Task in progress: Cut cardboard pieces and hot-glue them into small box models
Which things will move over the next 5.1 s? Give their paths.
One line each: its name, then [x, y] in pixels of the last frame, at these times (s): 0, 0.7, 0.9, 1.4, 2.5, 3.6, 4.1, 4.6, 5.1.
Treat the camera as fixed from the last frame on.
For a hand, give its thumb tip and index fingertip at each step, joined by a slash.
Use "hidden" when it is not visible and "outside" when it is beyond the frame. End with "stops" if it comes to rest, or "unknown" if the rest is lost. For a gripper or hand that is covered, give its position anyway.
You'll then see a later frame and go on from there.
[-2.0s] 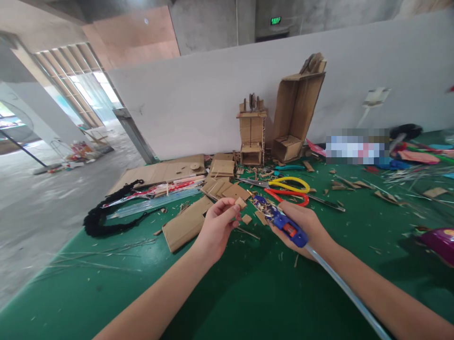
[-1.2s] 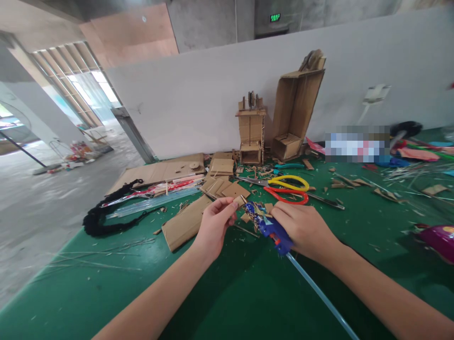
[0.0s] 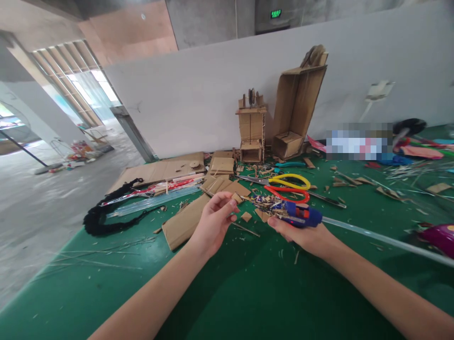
blue hot glue gun: [294, 213] [294, 216] [293, 216] [292, 219] [293, 219] [310, 193] [318, 196] stops
small cardboard square: [236, 198] [238, 201] [238, 201] [235, 199] [237, 201] [233, 198] [233, 199] [240, 202] [245, 207]
small cardboard rectangle with a hole: [261, 215] [261, 215] [261, 215] [261, 215] [261, 215] [261, 215] [254, 214] [259, 199] [258, 199]
left hand: [237, 201]/[232, 197] [238, 204]/[237, 198] [239, 203]/[238, 198] [237, 202]/[235, 198] [239, 205]/[237, 200] [234, 198]/[233, 196] [233, 199]/[231, 198] [240, 203]/[238, 201] [247, 208]/[244, 205]
right hand: [267, 219]/[278, 229] [267, 219]/[264, 217] [266, 220]/[263, 220] [264, 224]/[275, 233] [265, 224]/[271, 229] [302, 195]/[303, 181] [259, 212]/[255, 215] [259, 204]/[270, 210] [266, 196]/[266, 199]

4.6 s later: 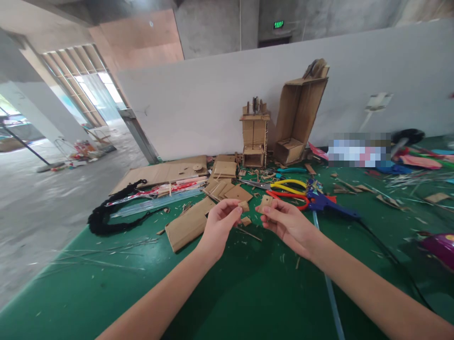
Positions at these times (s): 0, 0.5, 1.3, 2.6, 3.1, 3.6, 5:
small cardboard square: [244, 206] [250, 211] [252, 214] [254, 216] [250, 210] [251, 210] [241, 206]
small cardboard rectangle with a hole: [265, 203] [264, 203] [257, 210] [257, 211] [251, 206] [251, 206] [242, 203]
left hand: [245, 206]/[242, 205] [252, 212]/[248, 208] [251, 218]/[253, 212] [253, 220]/[255, 215] [251, 214]/[249, 210] [251, 214]/[249, 211] [239, 213]/[244, 207]
right hand: [263, 208]/[274, 214] [270, 201]/[270, 203] [260, 206]/[259, 209] [260, 208]/[258, 207] [258, 211]/[249, 204] [255, 218]/[248, 204] [330, 205]/[329, 203]

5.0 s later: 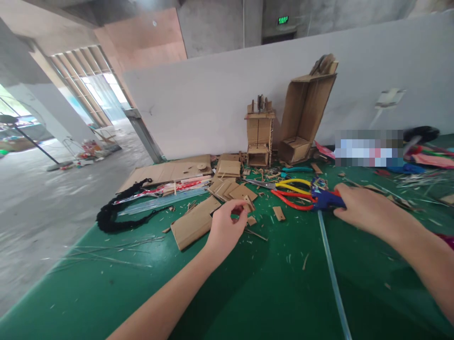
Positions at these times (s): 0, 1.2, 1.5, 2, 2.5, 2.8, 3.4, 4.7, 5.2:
blue hot glue gun: [326, 200] [284, 237] [284, 239] [285, 237] [301, 214] [306, 216] [293, 222] [295, 225] [292, 226]
small cardboard rectangle with a hole: [250, 202] [250, 206] [250, 203] [249, 199] [250, 205] [254, 209] [256, 211] [254, 204] [254, 205]
left hand: [246, 212]/[250, 206] [246, 215]/[250, 212] [245, 212]/[247, 210] [244, 207]/[240, 204] [238, 207]/[245, 206] [242, 215]/[253, 211] [242, 219]/[256, 216] [244, 213]/[251, 207] [245, 211]/[247, 208]
right hand: [339, 205]/[338, 202] [284, 236]/[286, 236] [285, 238]/[286, 238] [286, 236]/[281, 232] [292, 220]/[292, 218] [287, 226]/[302, 239] [279, 229]/[298, 240] [279, 232]/[293, 239] [278, 234]/[292, 241]

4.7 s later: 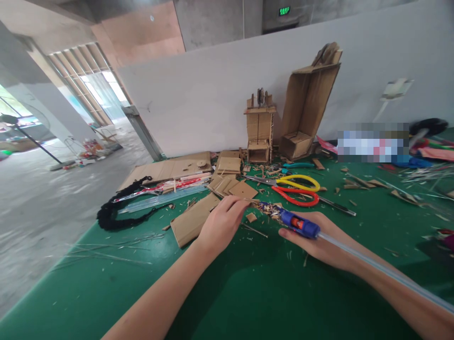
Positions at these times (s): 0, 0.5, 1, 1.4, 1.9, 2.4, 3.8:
blue hot glue gun: [295, 222] [292, 223] [293, 223] [292, 226] [293, 224] [317, 200] [320, 204]
small cardboard square: [250, 202] [250, 204] [250, 204] [250, 204] [249, 204] [243, 199] [242, 208]
small cardboard rectangle with a hole: [253, 201] [254, 202] [254, 202] [253, 202] [253, 202] [247, 196] [245, 209]
left hand: [244, 210]/[251, 204] [244, 209]/[247, 205] [245, 208]/[246, 205] [245, 209]/[246, 206] [244, 209]/[246, 205] [237, 202]/[239, 200] [238, 206]/[244, 207]
right hand: [279, 230]/[293, 237] [278, 231]/[293, 238] [278, 231]/[296, 238] [277, 234]/[295, 240] [278, 231]/[293, 238] [295, 206]/[296, 205] [296, 208]/[297, 206]

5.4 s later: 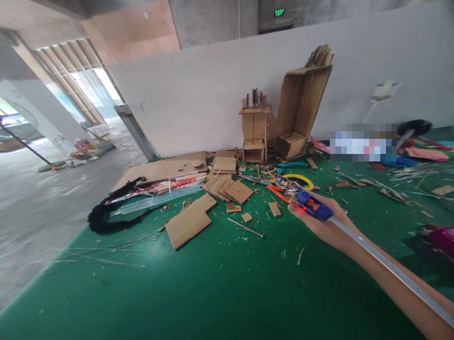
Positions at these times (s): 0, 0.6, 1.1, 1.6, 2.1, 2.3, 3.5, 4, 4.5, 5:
blue hot glue gun: [310, 203] [308, 205] [305, 207] [307, 205] [293, 202] [288, 203] [296, 213] [295, 214] [297, 214] [302, 209]
small cardboard square: [247, 217] [247, 217] [247, 217] [247, 217] [254, 214] [253, 210] [238, 203] stops
right hand: [287, 206]/[289, 205] [287, 206]/[290, 206] [286, 207]/[290, 207] [288, 206]/[289, 205] [289, 206]/[289, 203] [286, 208]/[287, 207] [276, 222]/[280, 229] [275, 226]/[284, 234] [277, 223]/[282, 232] [280, 219]/[283, 228]

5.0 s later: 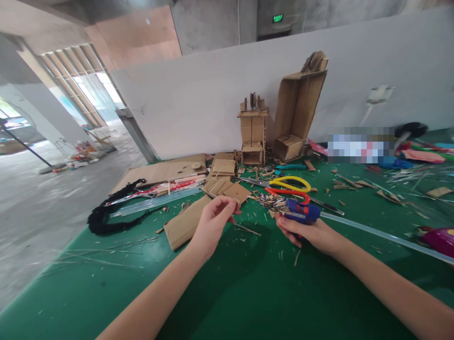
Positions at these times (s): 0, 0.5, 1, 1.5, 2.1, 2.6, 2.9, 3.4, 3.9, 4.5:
blue hot glue gun: [299, 211] [294, 220] [293, 221] [292, 221] [292, 221] [291, 224] [291, 222] [291, 223] [303, 204] [278, 205]
left hand: [240, 205]/[236, 206] [238, 203]/[237, 204] [239, 205]/[238, 206] [239, 205]/[239, 206] [238, 205]/[239, 206] [238, 204]/[236, 206] [238, 205]/[238, 206] [238, 205]/[238, 206] [237, 204]/[236, 205] [232, 198]/[229, 201]
right hand: [277, 220]/[281, 229] [269, 231]/[287, 238] [268, 230]/[288, 239] [269, 233]/[288, 237] [269, 232]/[289, 238] [268, 237]/[286, 240] [269, 234]/[288, 239] [268, 235]/[288, 239] [278, 210]/[278, 212] [276, 217]/[278, 205]

